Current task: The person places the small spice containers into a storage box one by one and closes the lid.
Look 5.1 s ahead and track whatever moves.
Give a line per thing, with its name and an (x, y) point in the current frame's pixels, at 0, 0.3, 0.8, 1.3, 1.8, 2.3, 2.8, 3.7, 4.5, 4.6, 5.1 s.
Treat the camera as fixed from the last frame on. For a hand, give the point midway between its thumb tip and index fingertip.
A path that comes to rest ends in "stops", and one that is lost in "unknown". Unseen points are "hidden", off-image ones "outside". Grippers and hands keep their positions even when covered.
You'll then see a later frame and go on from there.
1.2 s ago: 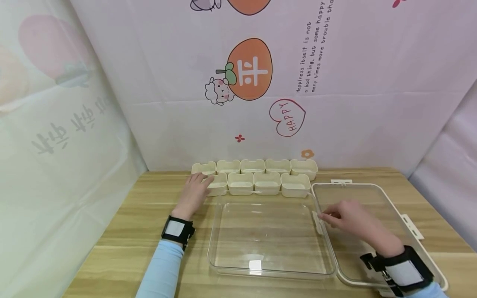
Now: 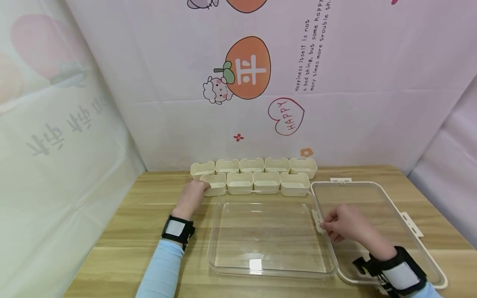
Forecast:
small cream spice container: (214, 185) (214, 185) (213, 181) (215, 177) (222, 181) (229, 187) (233, 193) (236, 202) (235, 206) stops
left hand: (212, 191) (212, 190) (210, 187) (212, 185) (219, 189) (225, 196) (228, 202) (229, 211) stops

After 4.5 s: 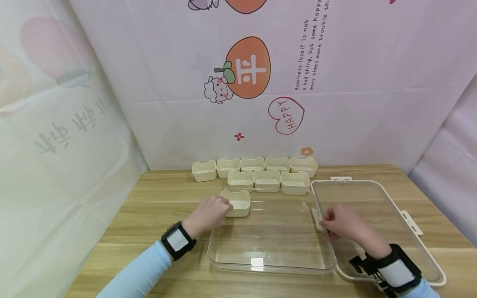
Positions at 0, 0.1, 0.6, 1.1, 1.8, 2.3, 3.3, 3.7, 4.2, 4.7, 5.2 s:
left hand: (228, 211) (228, 211) (227, 212) (231, 211) (229, 209) (232, 189) (239, 182) (236, 184) (233, 184) stops

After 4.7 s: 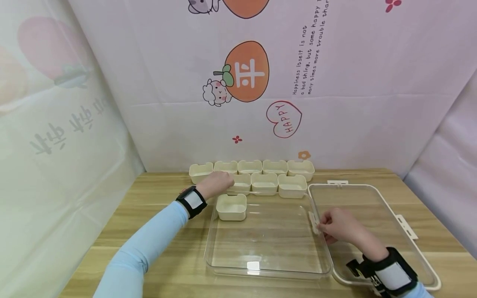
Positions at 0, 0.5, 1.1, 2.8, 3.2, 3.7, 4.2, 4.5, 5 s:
small cream spice container: (238, 184) (237, 183) (238, 180) (254, 180) (260, 184) (264, 188) (270, 194) (272, 196) (274, 202)
left hand: (230, 186) (228, 185) (229, 183) (243, 186) (247, 191) (253, 196) (258, 201) (262, 205) (262, 208)

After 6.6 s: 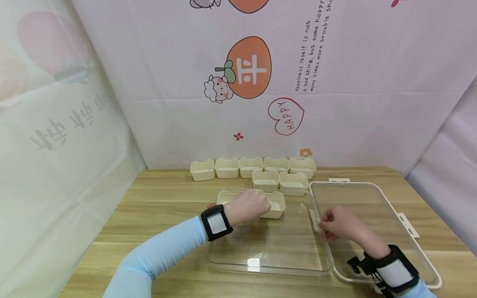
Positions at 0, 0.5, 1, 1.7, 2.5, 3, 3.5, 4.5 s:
left hand: (261, 210) (259, 208) (257, 208) (257, 208) (268, 190) (268, 182) stops

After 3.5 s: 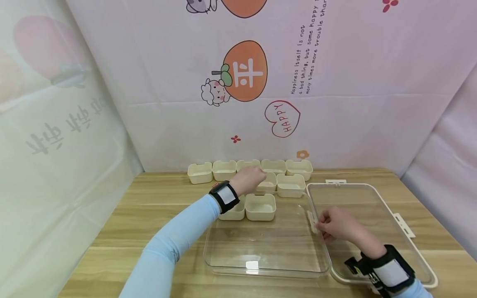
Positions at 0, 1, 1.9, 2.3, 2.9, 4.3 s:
small cream spice container: (266, 184) (266, 183) (267, 183) (267, 182) (271, 178) (285, 182)
left hand: (261, 182) (264, 182) (263, 181) (262, 180) (263, 178) (273, 185)

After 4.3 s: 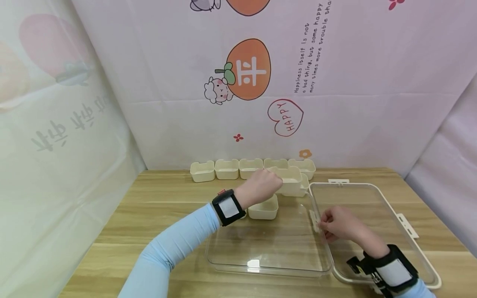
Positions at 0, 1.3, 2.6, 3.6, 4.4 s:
small cream spice container: (288, 181) (300, 194) (300, 203) (298, 206) (297, 206)
left hand: (276, 184) (288, 198) (288, 208) stops

